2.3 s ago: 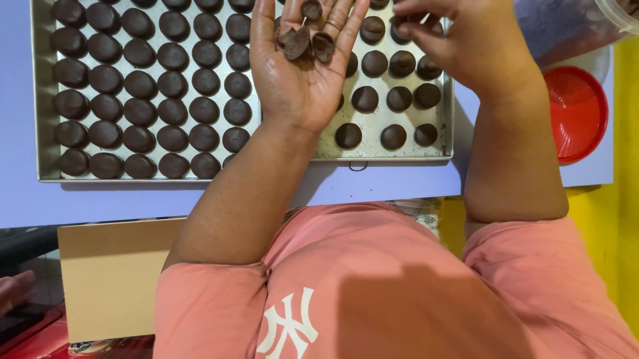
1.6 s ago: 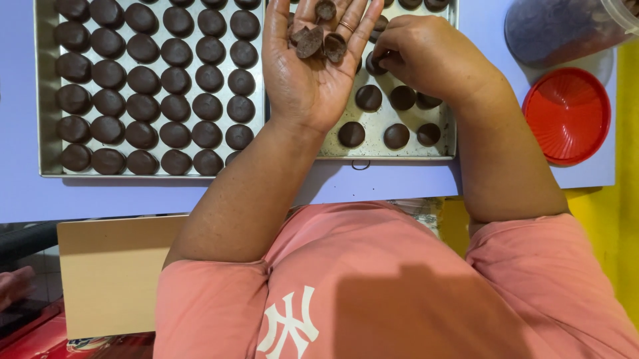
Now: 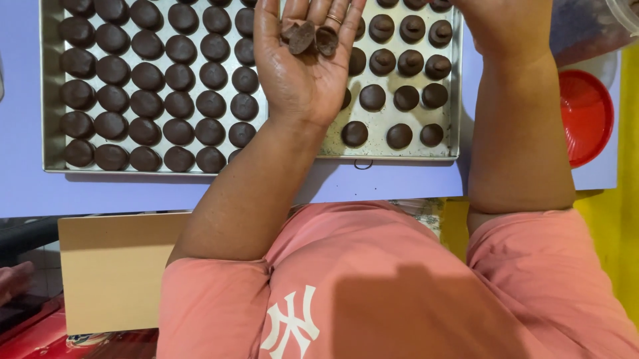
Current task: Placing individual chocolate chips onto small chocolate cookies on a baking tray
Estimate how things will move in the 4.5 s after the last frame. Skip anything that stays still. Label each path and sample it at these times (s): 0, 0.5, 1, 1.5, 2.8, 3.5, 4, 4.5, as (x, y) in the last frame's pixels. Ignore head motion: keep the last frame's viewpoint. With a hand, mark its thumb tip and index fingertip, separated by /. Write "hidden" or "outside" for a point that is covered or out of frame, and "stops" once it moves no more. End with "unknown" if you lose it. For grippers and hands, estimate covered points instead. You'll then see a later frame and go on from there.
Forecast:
handful of chocolate chips: (309, 37) (308, 35) (309, 36) (310, 37) (310, 38) (311, 38) (323, 43) (326, 50)
chocolate chip: hidden (374, 15) (366, 77) (362, 76) hidden hidden hidden hidden

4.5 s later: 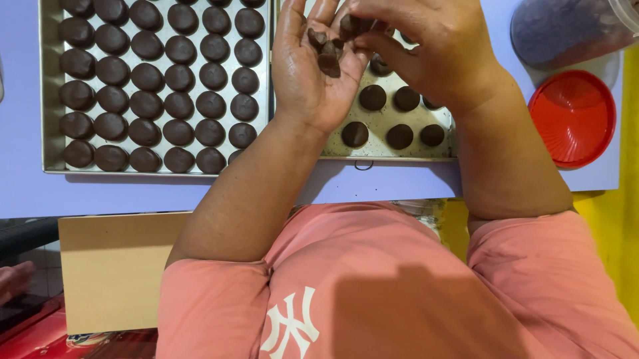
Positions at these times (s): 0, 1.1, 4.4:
handful of chocolate chips: (326, 50) (289, 38) (253, 30)
left hand: outside outside outside/(217, 16)
right hand: (355, 29)/(363, 12) (347, 37)/(347, 34) (316, 36)/(319, 44)

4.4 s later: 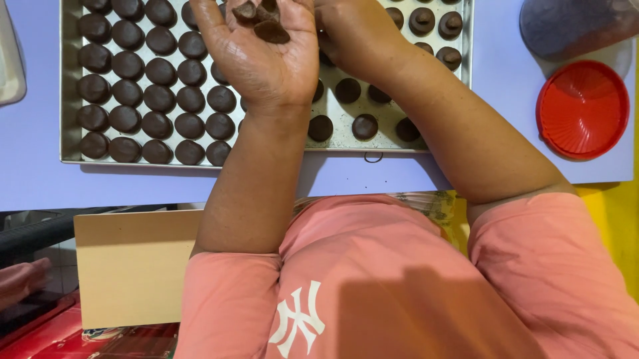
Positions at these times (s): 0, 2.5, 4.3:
handful of chocolate chips: (262, 20) (290, 32) (328, 46)
chocolate chip: hidden (512, 20) (445, 82)
left hand: outside/(227, 6) outside/(267, 25) outside
right hand: (323, 30)/(326, 37) (507, 24)/(523, 25) (455, 45)/(458, 49)

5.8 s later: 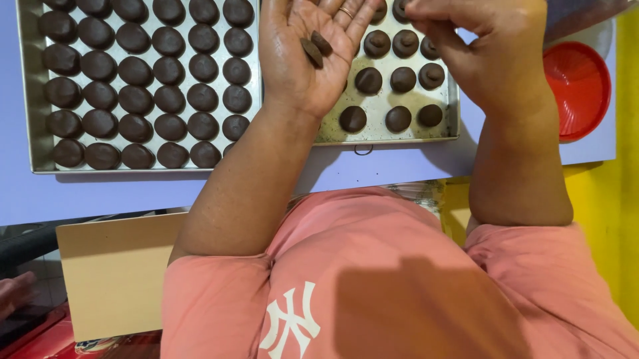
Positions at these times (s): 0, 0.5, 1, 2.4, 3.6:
chocolate chip: (407, 12) (402, 77) (405, 76) hidden hidden
chocolate chip: hidden hidden hidden (331, 42) (365, 76)
right hand: (417, 20)/(411, 20) (410, 77)/(404, 73) (420, 69)/(417, 67) (332, 40)/(327, 32) (384, 69)/(372, 70)

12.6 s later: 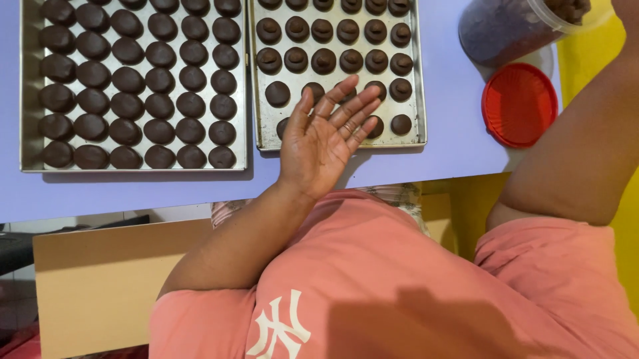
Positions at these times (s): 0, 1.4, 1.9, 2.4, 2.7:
handful of chocolate chips: hidden (319, 160) (301, 175) (296, 193) (295, 193)
chocolate chip: hidden hidden (308, 146) (275, 95) (277, 97)
left hand: (309, 89)/(355, 79) (301, 113)/(342, 100) (275, 131)/(322, 122) (275, 149)/(323, 146) (274, 149)/(322, 144)

